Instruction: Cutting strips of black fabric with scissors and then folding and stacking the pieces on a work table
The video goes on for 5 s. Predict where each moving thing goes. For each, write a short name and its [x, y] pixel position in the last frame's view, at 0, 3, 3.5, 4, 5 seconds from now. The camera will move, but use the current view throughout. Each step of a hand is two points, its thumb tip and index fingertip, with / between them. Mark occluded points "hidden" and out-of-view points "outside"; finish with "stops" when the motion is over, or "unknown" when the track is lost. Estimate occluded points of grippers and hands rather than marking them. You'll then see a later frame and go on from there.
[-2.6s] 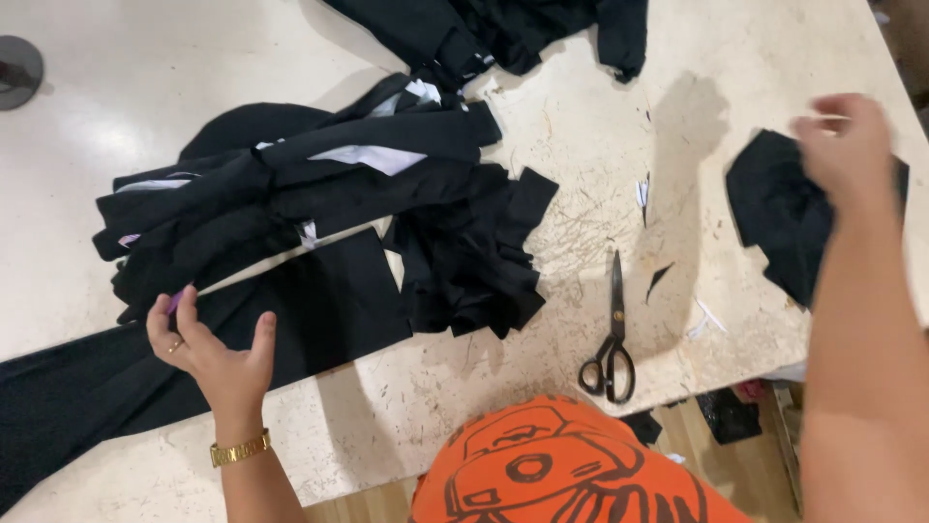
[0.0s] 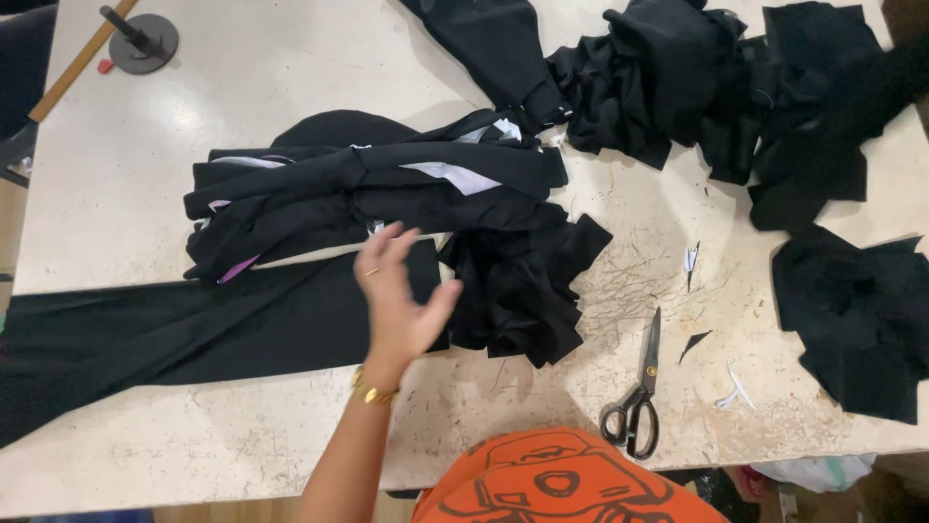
long black fabric piece: [849, 123] hidden hidden hidden [546, 258]
bunch of small black fabric pieces: [523, 288] [523, 288] [554, 271] [674, 228] [693, 262]
right hand: [789, 192]/[766, 146] [528, 283]/[504, 229] [555, 326]/[530, 278] [641, 281]/[641, 215] [676, 185]/[674, 148]

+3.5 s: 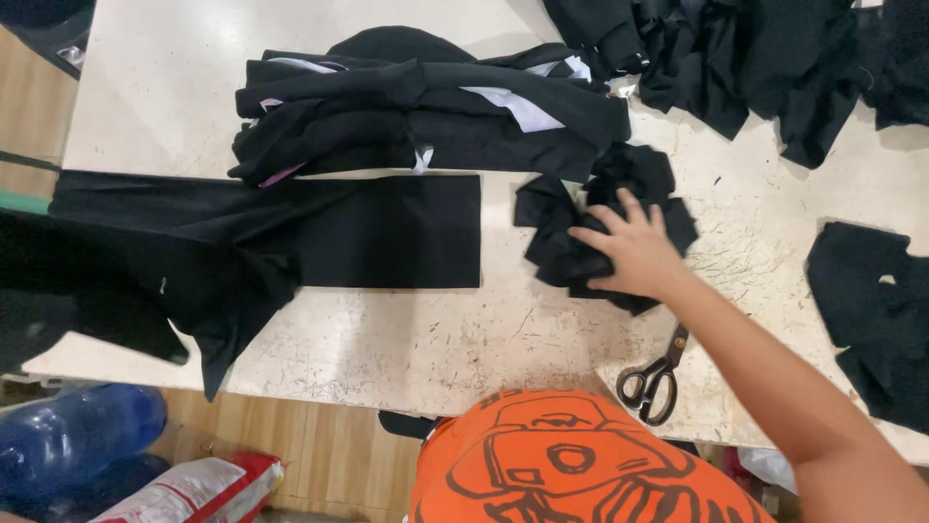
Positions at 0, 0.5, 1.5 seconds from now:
bunch of small black fabric pieces: [605, 230] [743, 204] [779, 229]
right hand: [595, 287]/[577, 234] [694, 255]/[708, 186] [781, 141]/[789, 99]

